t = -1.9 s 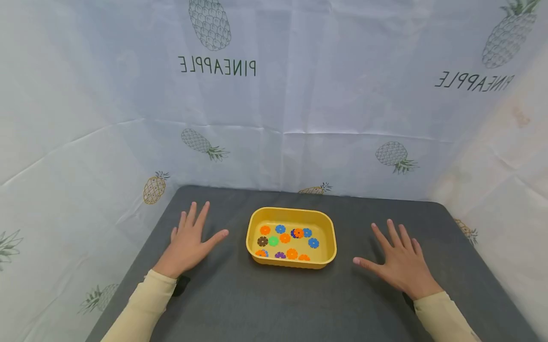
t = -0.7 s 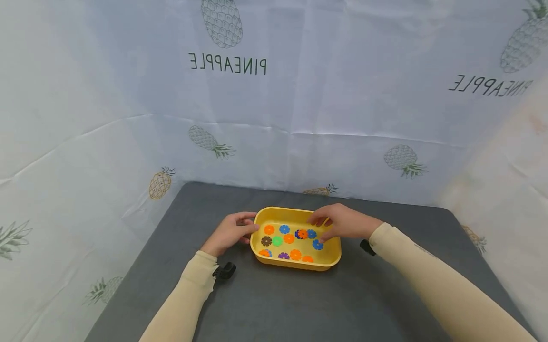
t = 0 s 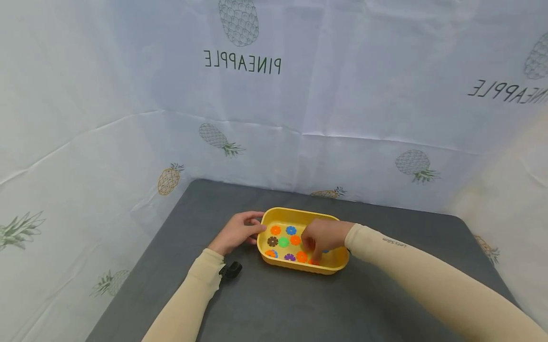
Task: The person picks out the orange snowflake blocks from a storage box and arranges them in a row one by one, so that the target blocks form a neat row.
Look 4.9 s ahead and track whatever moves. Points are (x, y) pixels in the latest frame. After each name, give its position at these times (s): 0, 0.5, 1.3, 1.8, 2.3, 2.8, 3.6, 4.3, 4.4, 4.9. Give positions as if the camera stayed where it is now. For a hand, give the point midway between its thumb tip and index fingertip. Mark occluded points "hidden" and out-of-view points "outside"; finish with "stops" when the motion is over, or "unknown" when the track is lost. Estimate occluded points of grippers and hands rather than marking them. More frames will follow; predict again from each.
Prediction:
orange snowflake block: (314, 261) (312, 260) (308, 257) (307, 256) (312, 247) (326, 232) (357, 240) (356, 246) stops
right hand: (311, 261) (312, 264) (309, 262) (309, 262) (312, 253) (324, 238) (358, 241) (356, 249) stops

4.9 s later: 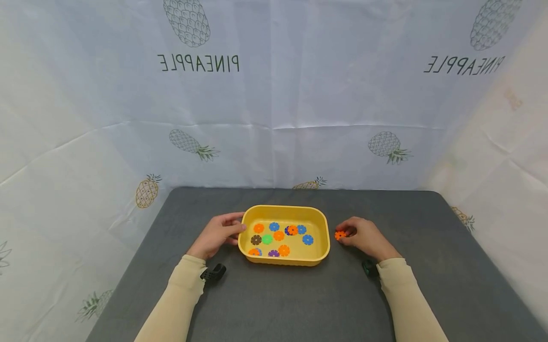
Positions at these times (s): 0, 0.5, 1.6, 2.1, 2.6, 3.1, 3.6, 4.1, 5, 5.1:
orange snowflake block: (293, 230) (293, 230) (293, 230) (290, 230) (289, 230) (289, 230) (291, 223) (305, 217) (342, 223) (345, 225)
right hand: (339, 239) (340, 238) (293, 221) (287, 235) (288, 237) (289, 237) (288, 231) (303, 221) (341, 225) (345, 227)

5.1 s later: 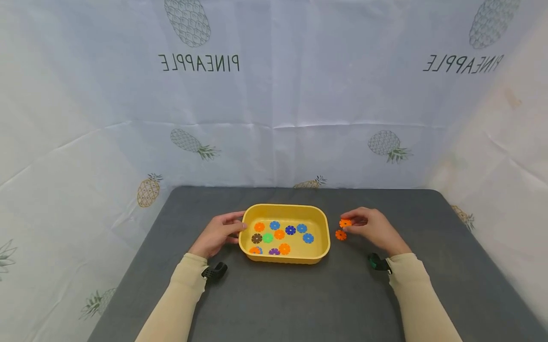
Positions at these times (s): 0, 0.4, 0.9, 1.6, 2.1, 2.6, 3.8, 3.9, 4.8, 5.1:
orange snowflake block: (345, 223) (353, 231) (352, 233) (352, 234) (352, 234) (351, 235) hidden hidden hidden hidden
right hand: (344, 225) (351, 233) (350, 237) (350, 238) (350, 238) (351, 237) (290, 228) (286, 234) (279, 253) (279, 253)

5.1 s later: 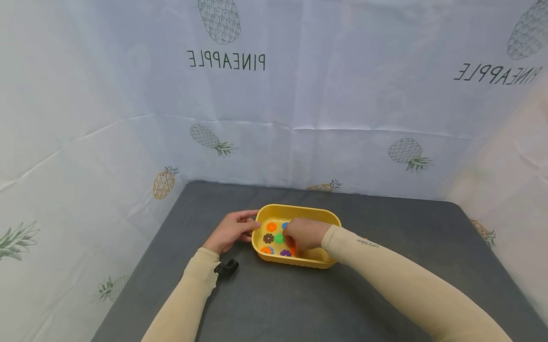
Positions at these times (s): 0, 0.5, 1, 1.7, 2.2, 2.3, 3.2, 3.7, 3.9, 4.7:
orange snowflake block: (294, 250) (294, 246) (298, 235) (321, 225) (356, 225) (362, 227) (380, 239) stops
right hand: (293, 255) (294, 251) (297, 242) (320, 230) (354, 227) (362, 230) (379, 242) stops

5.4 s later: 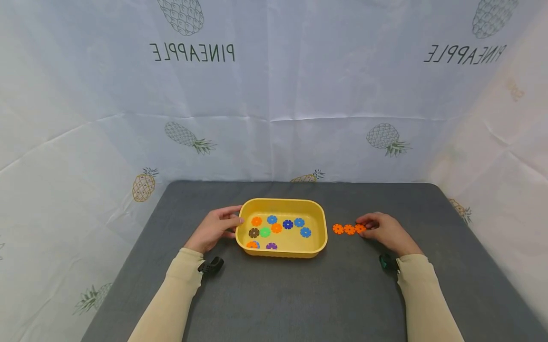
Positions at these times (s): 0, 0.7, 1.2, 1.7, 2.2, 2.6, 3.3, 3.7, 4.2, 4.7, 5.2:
orange snowflake block: (252, 244) (252, 244) (252, 244) (252, 244) (250, 245) (251, 242) (266, 222) (299, 211) (345, 212) (368, 221) (372, 226)
right hand: (359, 231) (333, 208) (264, 227) (246, 247) (247, 249) (248, 248) (264, 227) (297, 215) (345, 216) (370, 223) (373, 229)

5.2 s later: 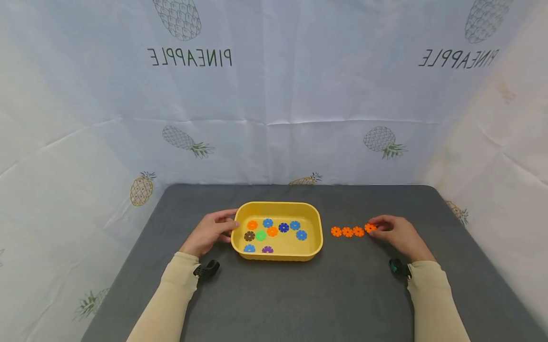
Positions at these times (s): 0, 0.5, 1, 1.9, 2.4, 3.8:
right hand: (371, 231) (371, 233) (371, 233) (371, 233) (368, 221) (267, 236)

